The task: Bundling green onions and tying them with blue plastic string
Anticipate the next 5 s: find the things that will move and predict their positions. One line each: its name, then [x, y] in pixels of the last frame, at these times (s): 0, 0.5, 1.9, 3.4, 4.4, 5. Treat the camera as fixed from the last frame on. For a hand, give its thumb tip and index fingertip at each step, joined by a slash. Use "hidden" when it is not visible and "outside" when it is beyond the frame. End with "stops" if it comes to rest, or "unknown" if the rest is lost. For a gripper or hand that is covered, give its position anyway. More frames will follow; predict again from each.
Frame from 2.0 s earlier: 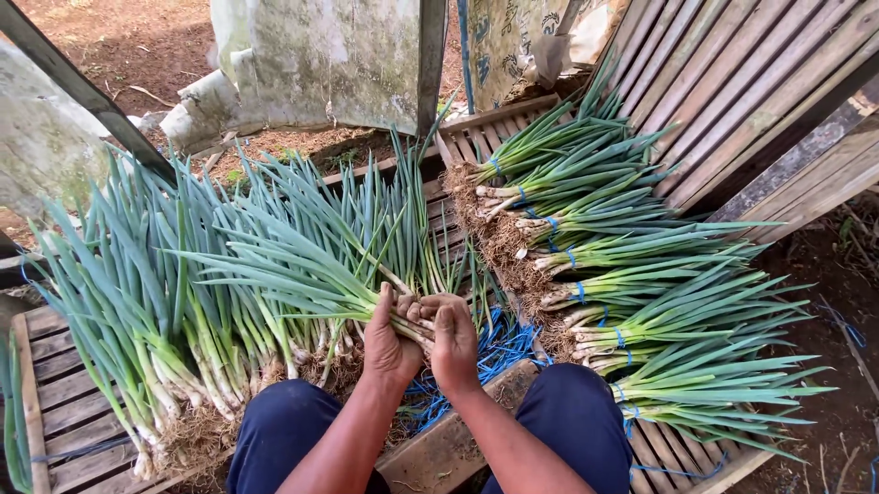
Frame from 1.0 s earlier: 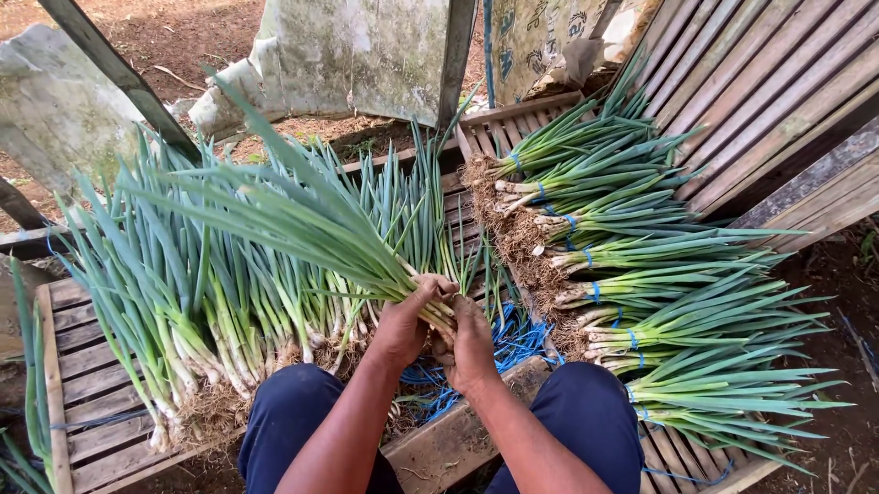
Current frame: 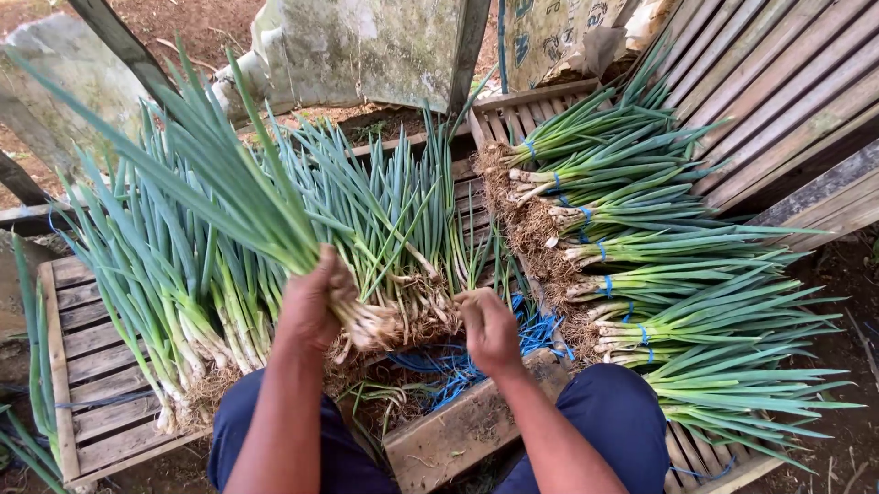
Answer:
bunch of green onions: [261, 220] [206, 239] [333, 247] [313, 236] [263, 222] [326, 237]
single green onion: hidden [413, 241] [357, 204] hidden hidden hidden
left hand: [327, 240]/[327, 261] [269, 260]/[265, 289] [374, 264]/[395, 275] [366, 252]/[370, 271] [323, 235]/[333, 240] [385, 260]/[381, 255]
right hand: [468, 302]/[455, 306] [420, 297]/[424, 285] [432, 284]/[429, 290] [413, 328]/[426, 322] [427, 377]/[418, 385] [416, 306]/[418, 300]

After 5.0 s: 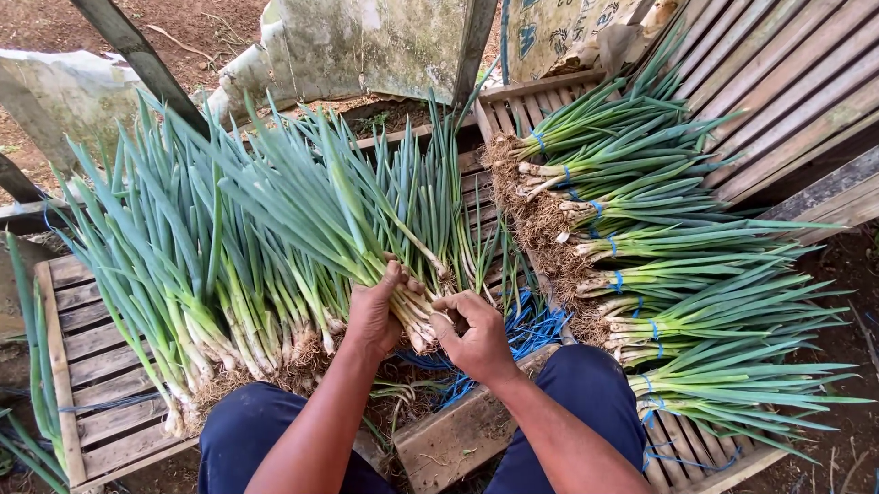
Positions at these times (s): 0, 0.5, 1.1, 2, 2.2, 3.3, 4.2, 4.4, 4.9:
bunch of green onions: [336, 240] [333, 245] [332, 239] [319, 247] [318, 244] [330, 237] [313, 225] [270, 230] [274, 230]
single green onion: [391, 220] [391, 220] [391, 220] [391, 220] [389, 215] [350, 227] hidden hidden hidden
left hand: [397, 263]/[392, 257] [392, 259]/[392, 260] [392, 260]/[384, 258] [378, 263]/[372, 276] [381, 261]/[380, 279] [382, 272]/[398, 269] [374, 258]/[374, 258] [354, 252]/[352, 255] [366, 252]/[360, 256]
right hand: [431, 311]/[432, 304] [428, 314]/[435, 305] [409, 328]/[418, 323] [460, 271]/[461, 262] [436, 282]/[444, 258] [425, 306]/[420, 289] [430, 308]/[419, 290] [434, 309]/[440, 277] [450, 305]/[443, 303]

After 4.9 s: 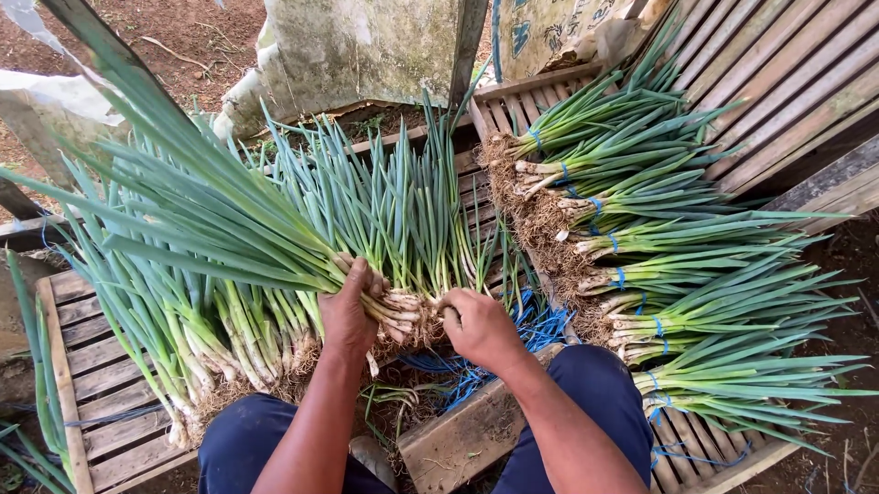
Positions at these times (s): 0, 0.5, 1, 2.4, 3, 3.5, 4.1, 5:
bunch of green onions: [268, 240] [289, 249] [274, 243] [247, 252] [240, 251] [115, 278] [154, 253] [189, 248]
single green onion: hidden hidden hidden hidden [390, 253] [390, 253] [348, 268] [378, 254]
left hand: [361, 258]/[355, 263] [386, 273]/[377, 268] [364, 265]/[359, 263] [348, 254]/[345, 268] [342, 249]/[341, 266] [204, 253]/[212, 270] [250, 255]/[252, 270] [264, 258]/[267, 274]
right hand: [448, 310]/[442, 308] [417, 308]/[430, 303] [455, 301]/[451, 298] [428, 308]/[417, 312] [427, 302]/[423, 315] [407, 346]/[415, 353] [373, 328]/[381, 312] [420, 306]/[417, 294]

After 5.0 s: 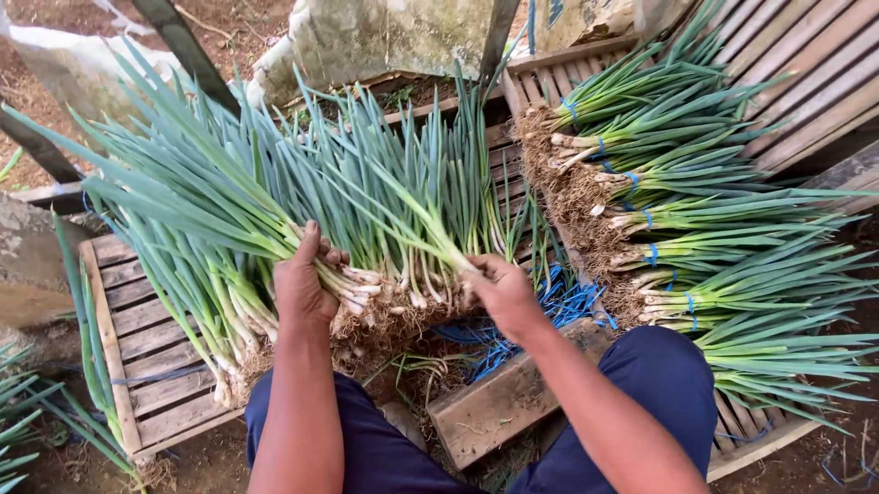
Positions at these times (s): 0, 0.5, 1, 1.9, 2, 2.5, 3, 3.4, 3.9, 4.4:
bunch of green onions: [240, 213] [398, 235] [404, 235] [410, 231] [406, 228] [408, 232] [397, 235] [379, 223] [385, 218] [406, 218]
single green onion: [423, 224] [535, 166] [440, 239] hidden hidden hidden hidden hidden hidden hidden
left hand: [312, 225]/[312, 242] [428, 258]/[459, 263] [444, 256]/[461, 270] [466, 272]/[454, 269] [465, 270]/[454, 273] [445, 262]/[459, 267] [452, 259]/[445, 256] [442, 248]/[435, 241] [463, 261]/[453, 253] [483, 272]/[473, 258]
right hand: [464, 276]/[459, 265] [547, 261]/[539, 244] [493, 302]/[489, 285] [487, 284]/[485, 289] [497, 274]/[495, 281] [480, 294]/[478, 287] [498, 281]/[477, 278] [486, 300]/[481, 286] [483, 288]/[488, 275] [484, 292]/[486, 286]

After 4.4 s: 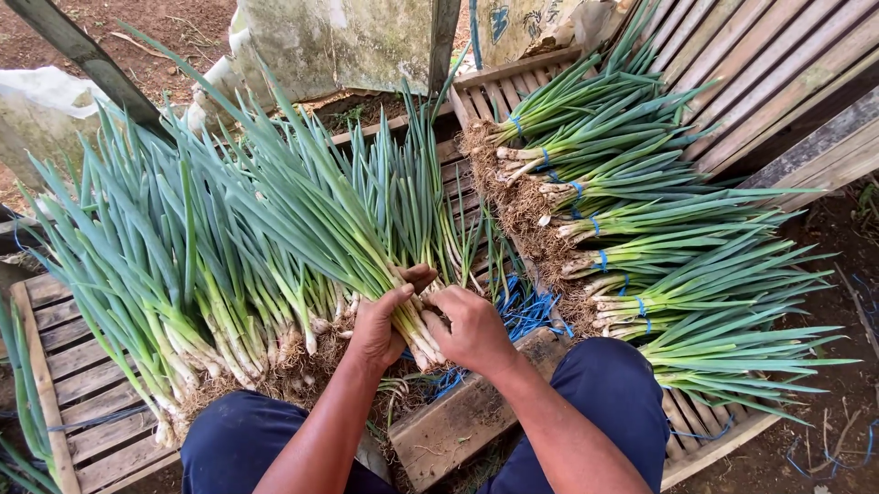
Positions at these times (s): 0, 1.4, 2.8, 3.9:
bunch of green onions: [336, 240] [278, 256] [284, 255] [316, 261]
left hand: [416, 290]/[408, 276] [351, 269]/[345, 265] [358, 266]/[363, 266] [394, 275]/[391, 277]
right hand: [421, 310]/[424, 303] [421, 319]/[418, 306] [439, 307]/[437, 308] [494, 286]/[453, 265]

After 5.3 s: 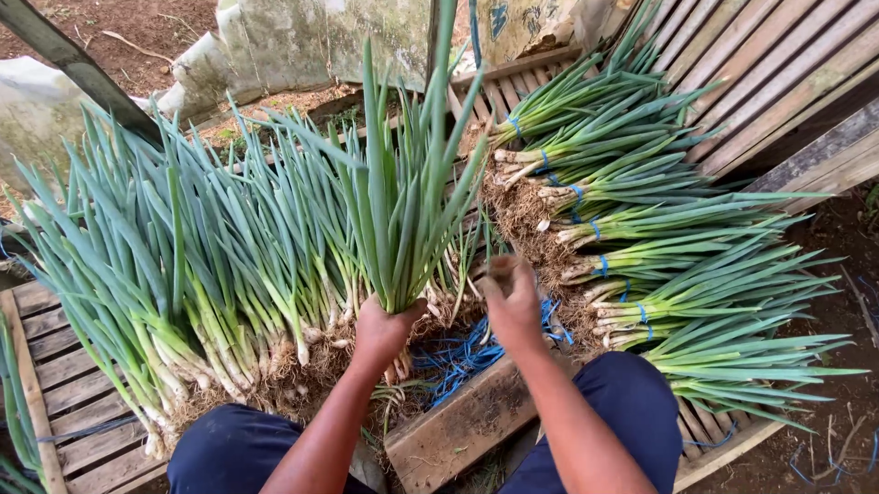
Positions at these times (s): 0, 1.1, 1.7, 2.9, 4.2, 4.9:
bunch of green onions: [396, 233] [328, 237] [397, 225] [359, 252] [372, 192] [334, 204]
blue plastic string: hidden [487, 332] [498, 323] [555, 269] [547, 290] [552, 294]
left hand: [432, 312]/[416, 300] [393, 288]/[379, 291] [458, 293]/[452, 280] [435, 287]/[430, 318] [406, 267]/[416, 279] [410, 250]/[409, 249]
right hand: [487, 273]/[487, 269] [446, 345]/[454, 335] [503, 294]/[500, 304] [622, 241]/[602, 255] [455, 316]/[468, 299] [490, 318]/[499, 322]

